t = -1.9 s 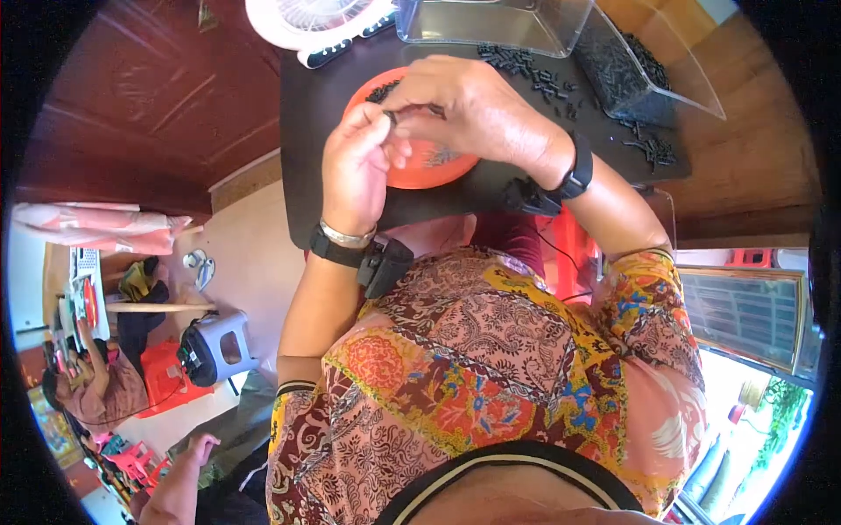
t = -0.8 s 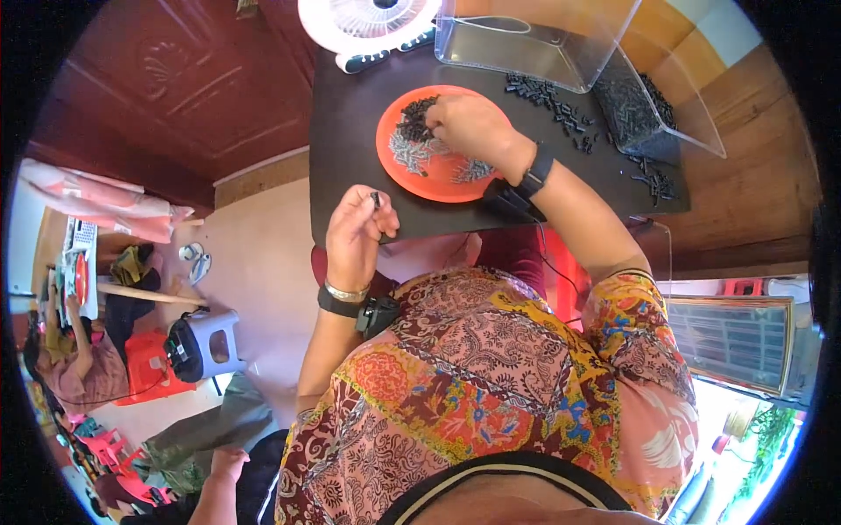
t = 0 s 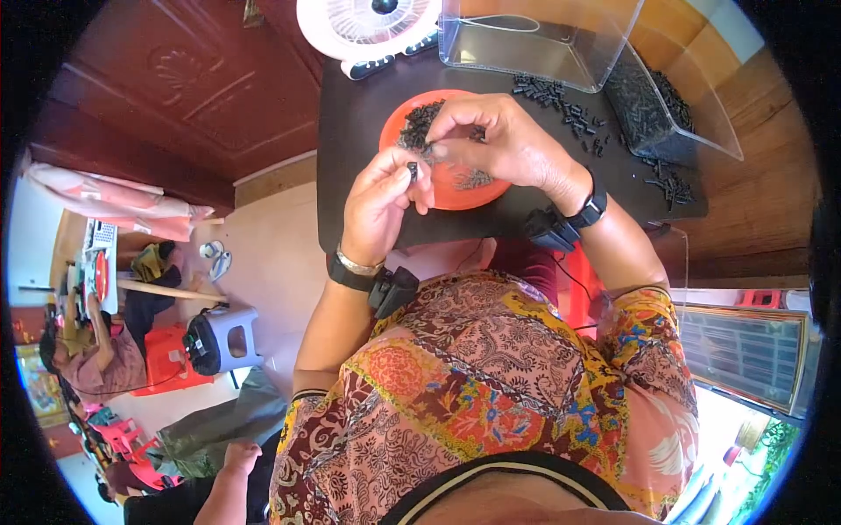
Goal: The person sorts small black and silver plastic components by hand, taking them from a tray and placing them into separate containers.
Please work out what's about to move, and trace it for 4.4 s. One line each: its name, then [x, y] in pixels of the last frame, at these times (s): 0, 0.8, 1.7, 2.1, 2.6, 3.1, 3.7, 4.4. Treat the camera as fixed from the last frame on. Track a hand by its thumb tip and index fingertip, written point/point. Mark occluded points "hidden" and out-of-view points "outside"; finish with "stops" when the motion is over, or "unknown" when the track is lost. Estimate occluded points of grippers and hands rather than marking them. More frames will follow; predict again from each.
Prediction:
black plastic sleeve: [413, 171] [410, 179] [427, 183] [426, 183] [434, 162] hidden hidden hidden
small black plastic pin: [427, 148] [424, 141] [430, 171] hidden hidden hidden hidden hidden
left hand: [408, 166]/[417, 175] [399, 176]/[412, 184] [418, 176]/[430, 190] [416, 179]/[433, 181] [424, 163]/[436, 164] [396, 150]/[417, 152] [367, 177]/[382, 180] [392, 177]/[407, 180]
right hand: [439, 148]/[437, 143] [437, 140]/[423, 141] [439, 170]/[434, 175] [430, 173]/[424, 171] [439, 174]/[436, 153] [596, 80]/[605, 58] [547, 133]/[546, 127] [551, 134]/[546, 125]

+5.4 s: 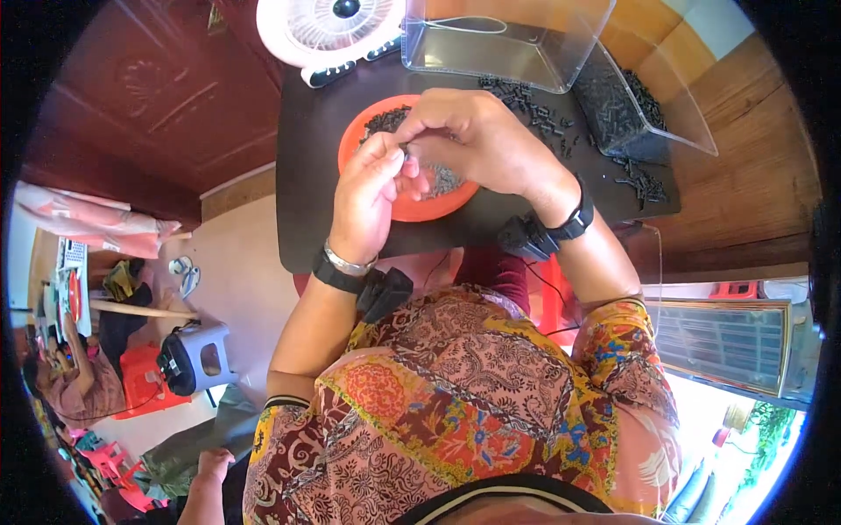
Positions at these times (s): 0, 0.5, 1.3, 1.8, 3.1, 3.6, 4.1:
black plastic sleeve: [403, 150] [343, 175] [359, 140] [413, 148] [415, 189] [388, 252] [360, 226]
left hand: [393, 147]/[405, 157] [331, 178]/[348, 184] [347, 142]/[364, 146] [396, 143]/[409, 159] [407, 193]/[404, 193] [378, 252]/[388, 261] [350, 229]/[361, 233]
right hand: [419, 150]/[408, 140] [418, 176]/[411, 172] [467, 506]/[467, 473] [502, 305]/[478, 284] [427, 193]/[421, 182] [405, 238]/[397, 234] [409, 147]/[406, 141]

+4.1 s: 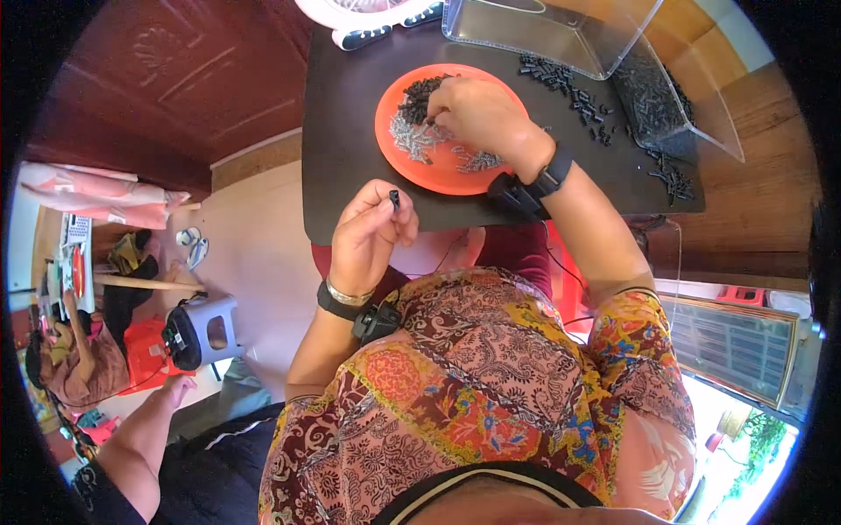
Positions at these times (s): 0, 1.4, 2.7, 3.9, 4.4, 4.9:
black plastic sleeve: [394, 199] [408, 180] [421, 126] [370, 170] [393, 168] [391, 178]
small black plastic pin: hidden [441, 118] [417, 114] hidden hidden hidden
left hand: [383, 202]/[394, 206] [401, 184]/[408, 188] [414, 131]/[422, 140] [358, 170]/[373, 179] [383, 169]/[394, 176] [381, 175]/[392, 187]
right hand: [443, 120]/[440, 114] [457, 116]/[448, 111] [430, 114]/[425, 103] [571, 105]/[568, 98] [571, 103]/[569, 96] [554, 95]/[550, 88]

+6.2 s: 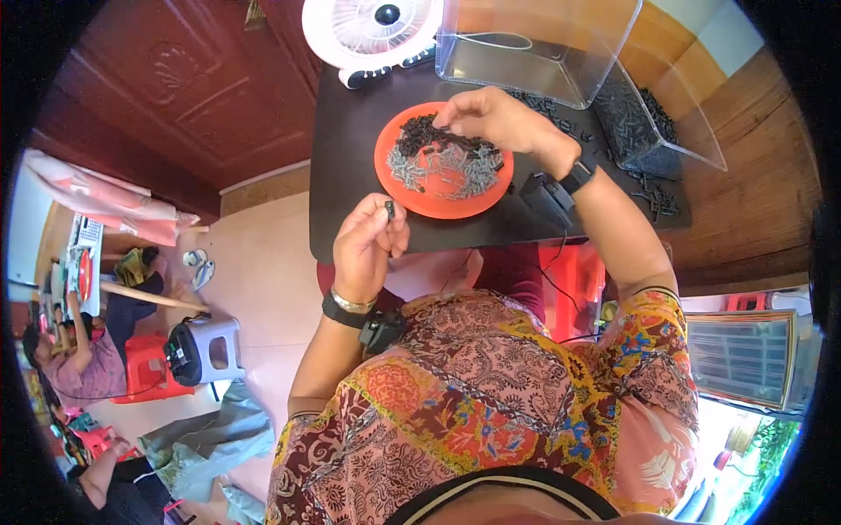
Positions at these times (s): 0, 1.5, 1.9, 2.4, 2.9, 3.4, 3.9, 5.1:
black plastic sleeve: [390, 210] [408, 181] [408, 180] [416, 186] hidden hidden hidden hidden
small black plastic pin: [443, 129] [403, 165] hidden hidden hidden hidden hidden hidden
left hand: [378, 208]/[394, 215] [398, 180]/[415, 179] [399, 184]/[413, 180] [404, 184]/[422, 180] [372, 180]/[391, 179] [381, 187]/[397, 190] [383, 197]/[396, 202] [382, 200]/[397, 203]
right hand: [452, 129]/[438, 125] [414, 174]/[408, 171] [421, 195]/[416, 171] [423, 205]/[428, 186] [604, 77]/[609, 61] [529, 113]/[528, 108] [527, 106]/[526, 101] [406, 204]/[400, 188]

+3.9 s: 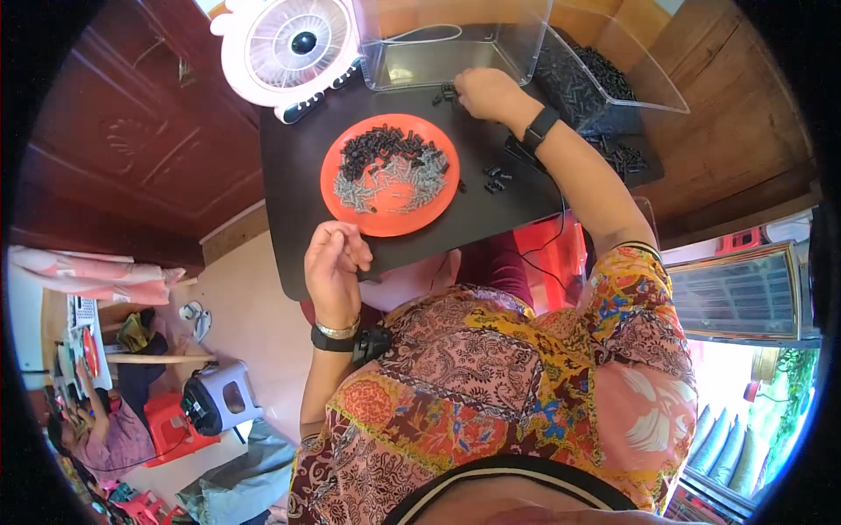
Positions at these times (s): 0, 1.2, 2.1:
black plastic sleeve: hidden [343, 231] [329, 242]
left hand: [333, 230]/[348, 231] [331, 235]/[346, 234] [317, 242]/[332, 244]
right hand: [464, 95]/[463, 90] [353, 234]/[343, 220] [386, 186]/[378, 183]

